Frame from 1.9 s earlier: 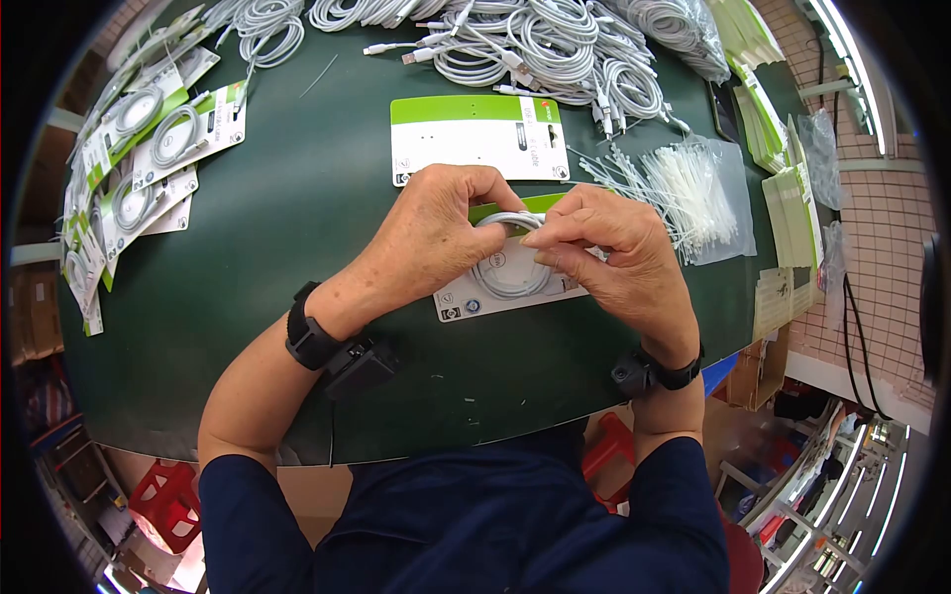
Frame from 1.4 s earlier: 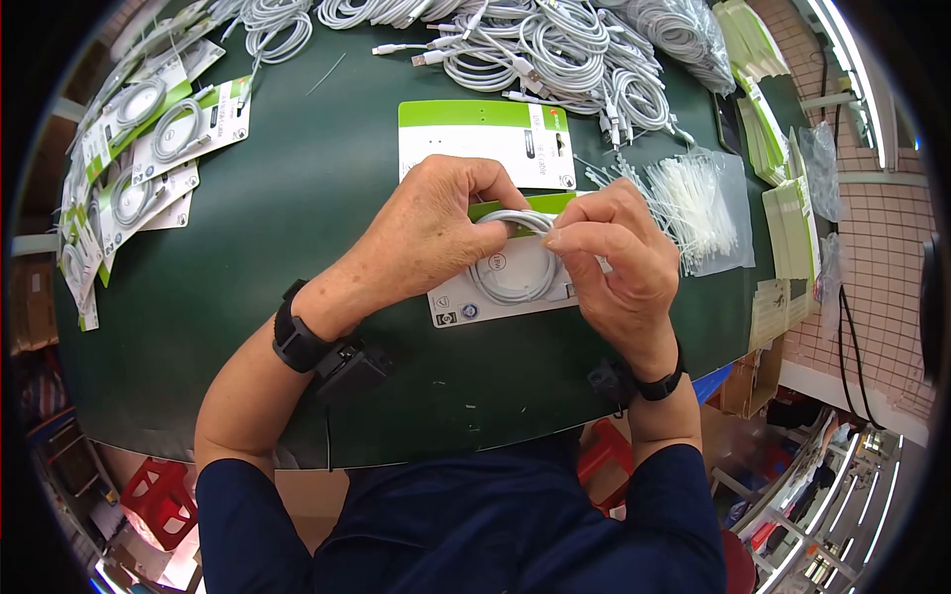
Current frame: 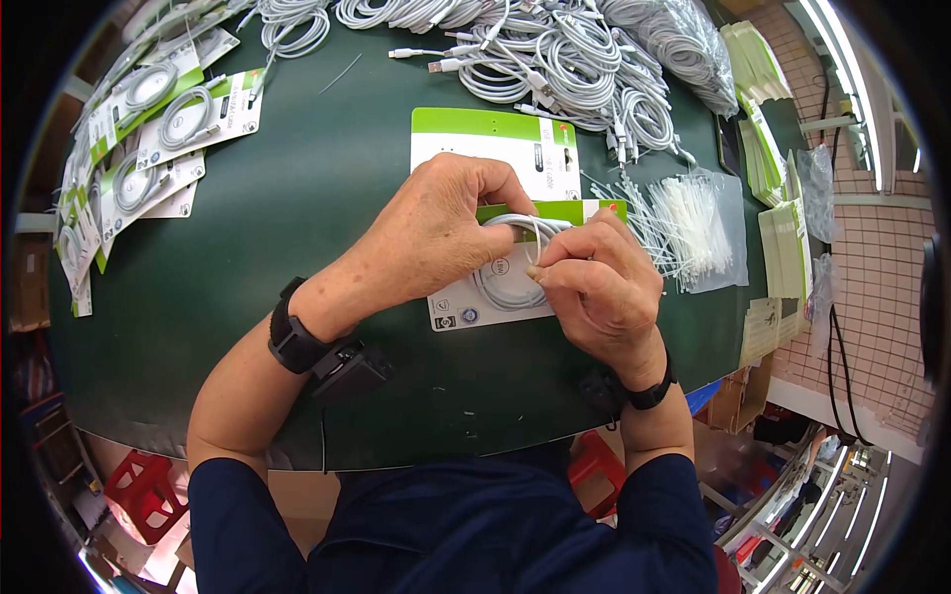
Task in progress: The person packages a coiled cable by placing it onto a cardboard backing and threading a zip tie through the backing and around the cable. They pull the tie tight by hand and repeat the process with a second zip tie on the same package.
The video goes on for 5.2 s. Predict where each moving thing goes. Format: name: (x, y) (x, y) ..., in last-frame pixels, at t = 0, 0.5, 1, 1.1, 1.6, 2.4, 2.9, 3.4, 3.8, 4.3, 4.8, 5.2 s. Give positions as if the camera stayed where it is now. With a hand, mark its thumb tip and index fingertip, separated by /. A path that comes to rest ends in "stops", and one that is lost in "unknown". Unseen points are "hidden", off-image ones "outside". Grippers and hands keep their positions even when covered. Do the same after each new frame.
green and white backing card: (526, 264) (526, 264) (527, 267) (528, 267) (527, 264) (527, 266) (527, 267) (525, 267) (524, 268) (548, 266) (573, 265) (577, 292)
coiled white USB cable: (520, 263) (520, 263) (521, 264) (522, 264) (521, 263) (521, 264) (521, 264) (520, 264) (519, 267) (530, 267) (541, 272) (549, 298)
left hand: (499, 235)/(521, 220) (500, 234)/(519, 222) (508, 240)/(519, 227) (508, 240)/(518, 227) (506, 236)/(519, 224) (508, 238)/(519, 225) (508, 238)/(518, 226) (503, 238)/(518, 226) (505, 241)/(520, 229) (508, 236)/(527, 227) (520, 243)/(545, 225) (523, 267)/(555, 249)
right hand: (545, 271)/(549, 276) (550, 265)/(554, 266) (551, 260)/(555, 260) (549, 261)/(553, 259) (545, 266)/(549, 267) (547, 257)/(548, 257) (546, 256)/(548, 256) (545, 260)/(542, 257) (536, 263)/(531, 258) (654, 199)/(663, 191) (544, 317)/(552, 212) (547, 289)/(542, 242)

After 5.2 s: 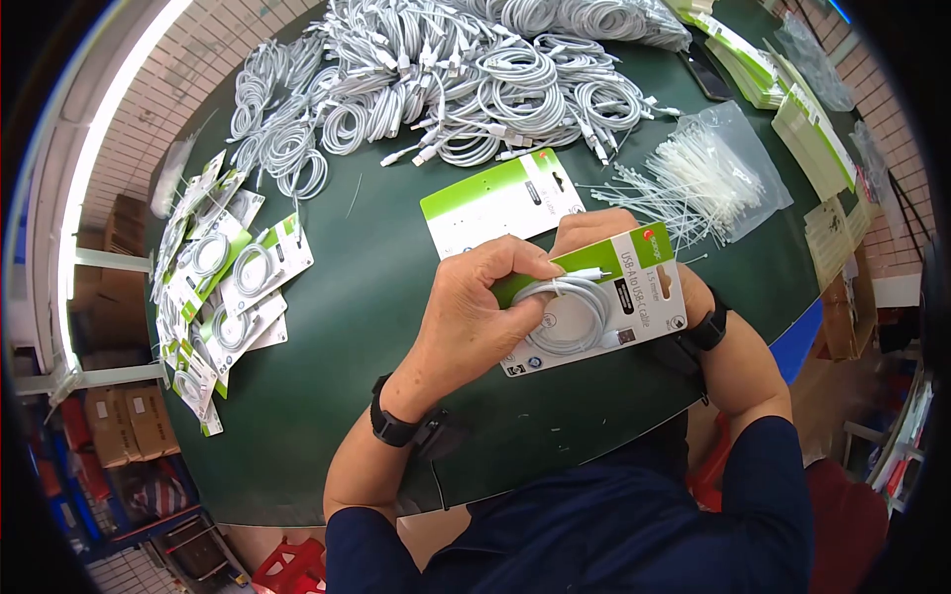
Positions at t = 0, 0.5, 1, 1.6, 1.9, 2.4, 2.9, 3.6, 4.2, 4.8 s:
green and white backing card: (585, 300) (590, 319) (586, 309) (523, 219) (526, 229) (522, 235) (532, 232) (548, 220) stops
coiled white USB cable: (563, 315) (567, 329) (574, 320) (514, 251) (526, 257) (526, 270) (536, 266) (545, 254) (545, 244) (551, 240)
white zip tie: (557, 287) (561, 268) (560, 271) (481, 232) hidden hidden hidden hidden hidden hidden
left hand: (534, 297)/(551, 273) (557, 334)/(584, 291) (547, 320)/(573, 301) (496, 244)/(463, 164) (514, 246)/(527, 195) (532, 249)/(536, 224) (534, 245)/(530, 222) (524, 246)/(521, 215) (529, 250)/(524, 208) (548, 292)/(557, 278)
right hand: (574, 304)/(549, 268) (577, 258)/(575, 255) (581, 264)/(579, 263) (574, 208)/(554, 178) (548, 260)/(529, 218) (548, 270)/(528, 228) (554, 252)/(536, 223) (556, 242)/(548, 210) (560, 227)/(554, 200) (568, 218)/(552, 197)

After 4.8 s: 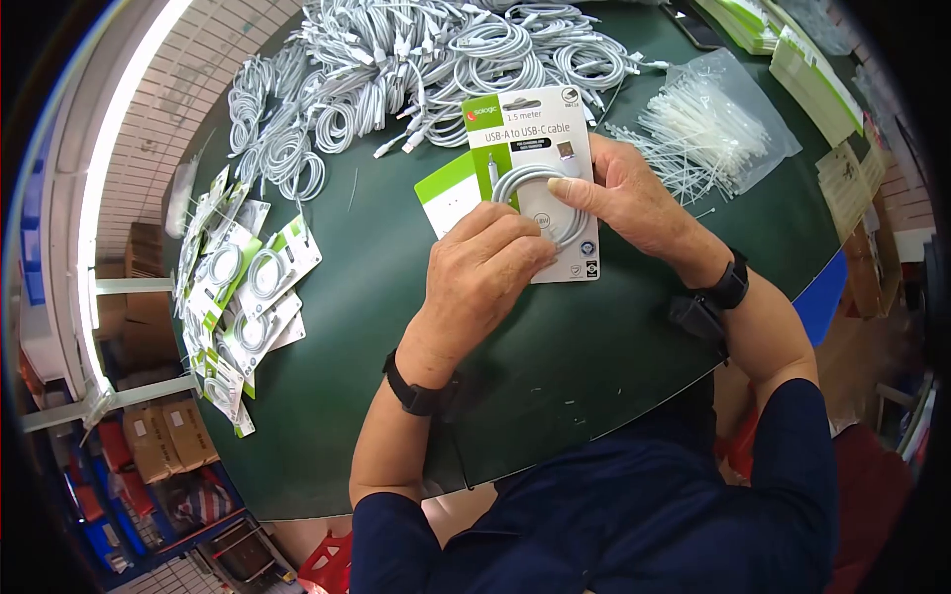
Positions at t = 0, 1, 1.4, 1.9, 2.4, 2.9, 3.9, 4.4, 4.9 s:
green and white backing card: (535, 184) (541, 150) (497, 173) (517, 234) (515, 225) (501, 203) (475, 190) (466, 193) (494, 194)
coiled white USB cable: (539, 208) (533, 177) (492, 182) (535, 244) (525, 226) (513, 220) (495, 212) (481, 170) hidden
white zip tie: hidden (495, 169) hidden hidden hidden hidden hidden (461, 146) (468, 151)
white zip tie: hidden hidden hidden hidden hidden (598, 153) (581, 185) (598, 136) (576, 150)
left hand: (544, 261)/(548, 245) (528, 218)/(489, 181) (467, 202)/(402, 149) (520, 240)/(438, 149) (501, 218)/(493, 196) (494, 218)/(474, 198) (465, 216)/(440, 189) (460, 208)/(456, 176) (499, 214)/(477, 184)
right hand: (552, 184)/(536, 164) (558, 177)/(557, 131) (635, 95)/(634, 58) (549, 231)/(539, 176) (540, 225)/(540, 179) (610, 159)/(608, 150) (588, 188)/(595, 177) (606, 143)/(606, 130) (580, 148)/(578, 140)

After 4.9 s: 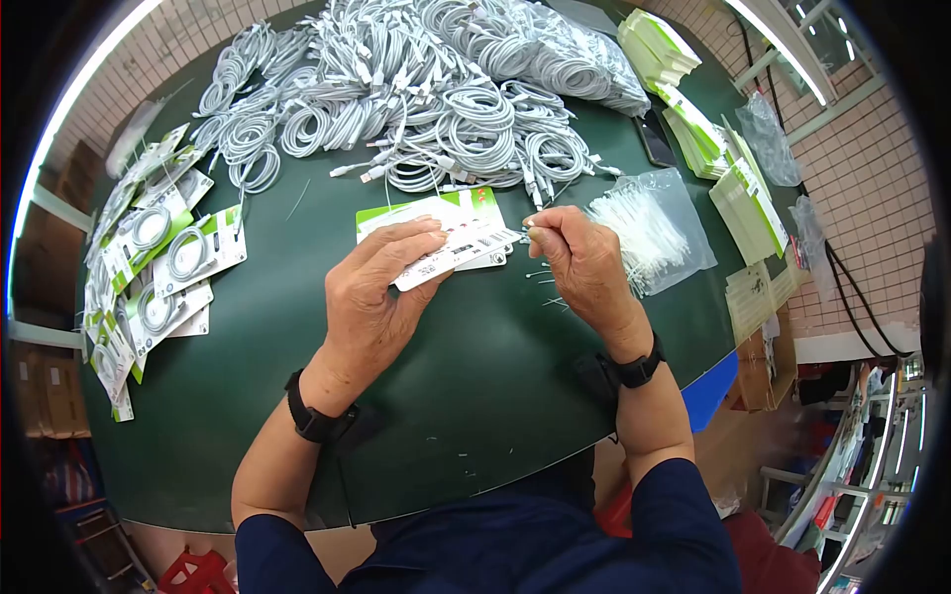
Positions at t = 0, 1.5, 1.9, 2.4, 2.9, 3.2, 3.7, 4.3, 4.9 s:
green and white backing card: (450, 249) (438, 249) (439, 251) (438, 251) (434, 251) (444, 271) (477, 341) (459, 311) (476, 310)
white zip tie: (441, 203) (463, 206) (465, 206) (467, 205) (469, 207) (483, 226) (488, 277) hidden hidden
white zip tie: (528, 230) (546, 303) (542, 301) (539, 299) (512, 303) (505, 311) (534, 338) (463, 334) (506, 331)
left hand: (448, 268)/(440, 236) (455, 288)/(429, 277) (455, 288)/(432, 277) (459, 291)/(435, 279) (456, 289)/(439, 280) (472, 313)/(458, 301) (500, 362)/(502, 352) (426, 250)/(438, 239) (477, 299)/(469, 267)
right hand: (532, 230)/(532, 222) (537, 313)/(558, 298) (536, 307)/(556, 292) (533, 302)/(554, 290) (513, 308)/(521, 298) (504, 316)/(509, 308) (541, 356)/(531, 339) (489, 329)/(472, 318) (499, 304)/(493, 300)

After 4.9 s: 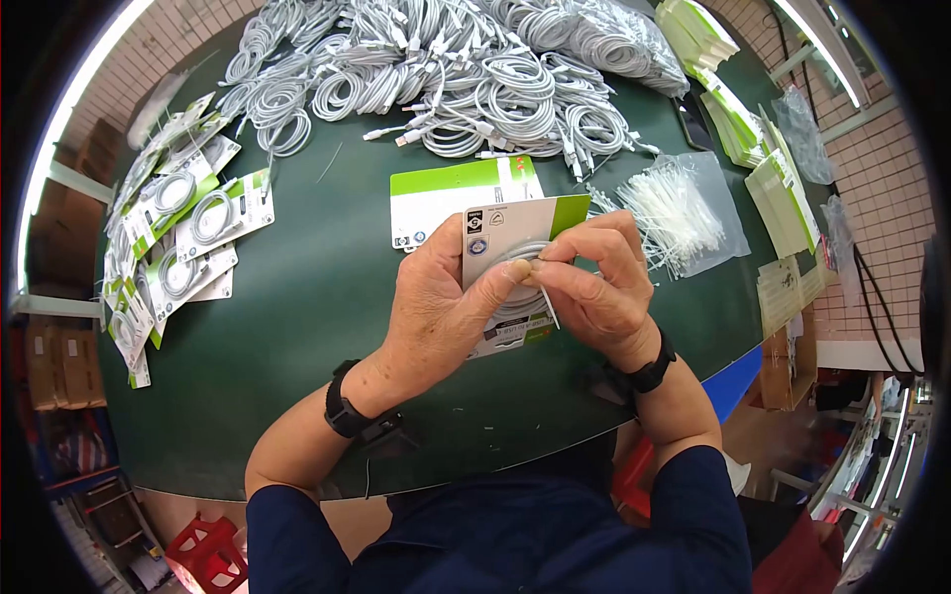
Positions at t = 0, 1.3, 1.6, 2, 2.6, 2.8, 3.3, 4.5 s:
white zip tie: (545, 300) (558, 227) (543, 227) (527, 273) (527, 272) (527, 271) (522, 259) (530, 268)
right hand: (539, 272)/(535, 266) (539, 252)/(554, 243) (541, 252)/(534, 230) (544, 290)/(530, 273) (539, 272)/(535, 265) (540, 270)/(535, 262) (536, 274)/(530, 268) (535, 262)/(535, 248)

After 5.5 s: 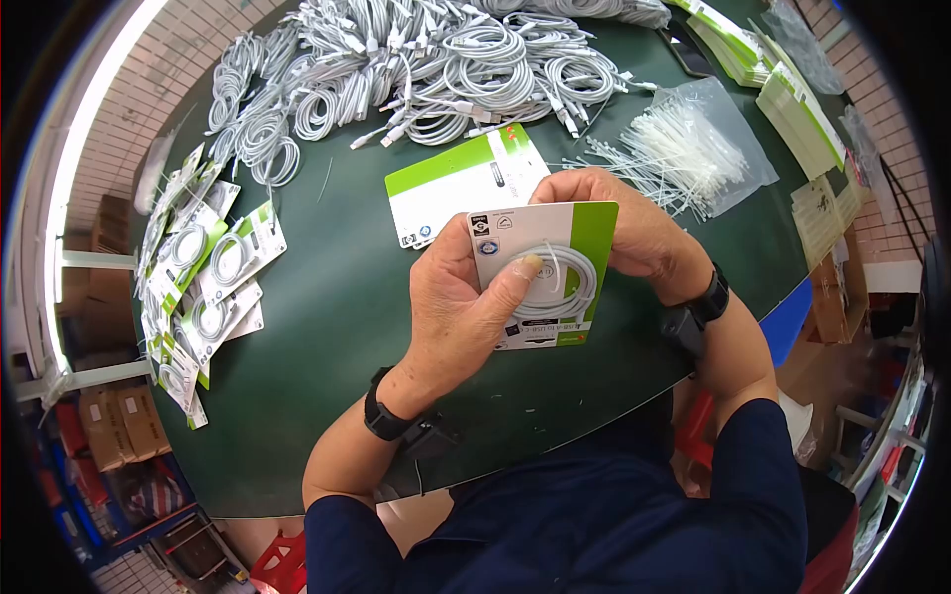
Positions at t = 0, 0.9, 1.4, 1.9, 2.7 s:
white zip tie: (553, 258) (553, 267) (546, 261) (553, 215) hidden
left hand: (533, 261)/(519, 224) (540, 269)/(525, 236) (537, 266)/(524, 231) (550, 290)/(528, 251) (539, 311)/(553, 290)
right hand: (544, 227)/(535, 228) (550, 225)/(547, 232) (539, 209)/(545, 219) (551, 187)/(555, 192) (614, 206)/(623, 215)

